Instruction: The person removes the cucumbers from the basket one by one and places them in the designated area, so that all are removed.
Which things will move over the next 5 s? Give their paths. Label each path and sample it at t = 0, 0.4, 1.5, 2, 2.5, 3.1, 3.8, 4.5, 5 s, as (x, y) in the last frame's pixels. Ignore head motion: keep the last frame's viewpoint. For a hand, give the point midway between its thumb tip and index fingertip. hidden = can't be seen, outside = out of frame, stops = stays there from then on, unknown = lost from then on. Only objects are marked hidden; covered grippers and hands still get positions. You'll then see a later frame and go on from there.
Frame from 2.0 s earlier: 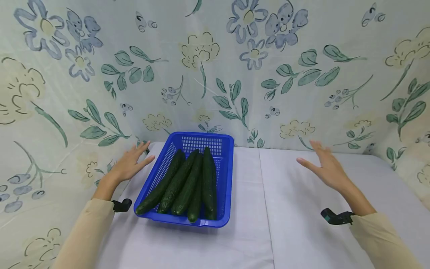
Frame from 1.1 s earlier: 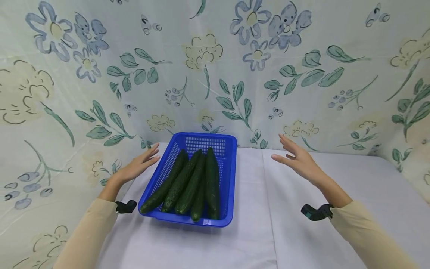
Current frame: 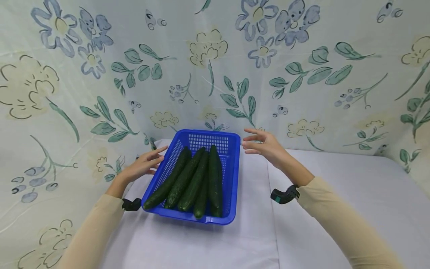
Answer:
right hand: (248, 136) (234, 140) (217, 152) (214, 158) (212, 161) (210, 165) stops

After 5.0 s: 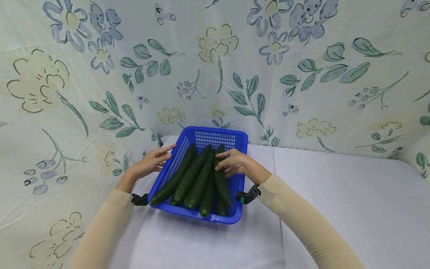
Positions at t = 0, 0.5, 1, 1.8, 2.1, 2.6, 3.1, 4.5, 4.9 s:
curved dark green cucumber: (220, 178) (220, 175) (228, 168) (249, 165) (256, 168) (265, 177) (267, 183) (265, 189) (265, 190)
right hand: (218, 163) (221, 157) (231, 149) (252, 146) (259, 150) (268, 159) (270, 167) (265, 175) (264, 176)

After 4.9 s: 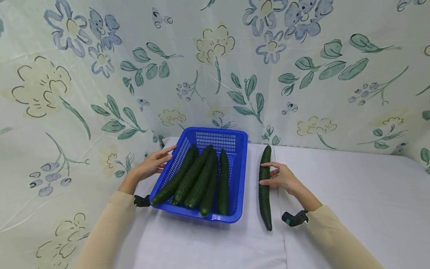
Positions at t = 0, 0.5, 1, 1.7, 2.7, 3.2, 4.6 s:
right hand: (265, 174) (270, 175) (275, 175) (276, 154) (239, 145) (226, 151) (222, 157)

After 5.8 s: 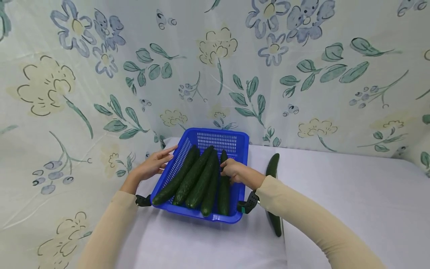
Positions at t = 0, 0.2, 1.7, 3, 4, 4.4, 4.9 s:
straight dark green cucumber: (224, 184) (224, 184) (222, 182) (222, 177) (228, 169) (236, 167) (247, 167)
right hand: (224, 172) (223, 172) (220, 168) (221, 162) (231, 152) (238, 151) (248, 151)

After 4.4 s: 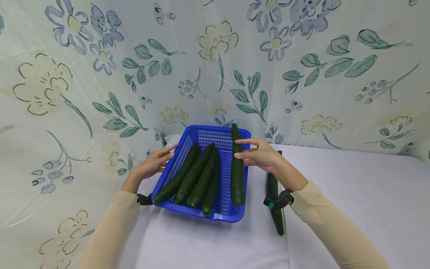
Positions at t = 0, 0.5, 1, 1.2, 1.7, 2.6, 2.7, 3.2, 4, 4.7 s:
straight dark green cucumber: (237, 166) (248, 166) (258, 165) (264, 166) (278, 171) (293, 185) (292, 186) (292, 188) stops
right hand: (240, 149) (250, 149) (261, 149) (267, 149) (282, 155) (295, 170) (295, 171) (295, 173) (293, 176) (293, 176)

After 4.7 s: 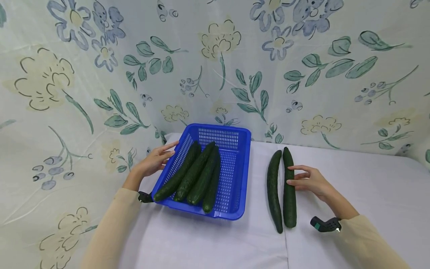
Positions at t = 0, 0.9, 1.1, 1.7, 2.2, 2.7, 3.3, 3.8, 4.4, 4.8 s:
right hand: (292, 176) (299, 172) (301, 170) (295, 154) (281, 146) (263, 143) (238, 143) (222, 149) (213, 156) (211, 159)

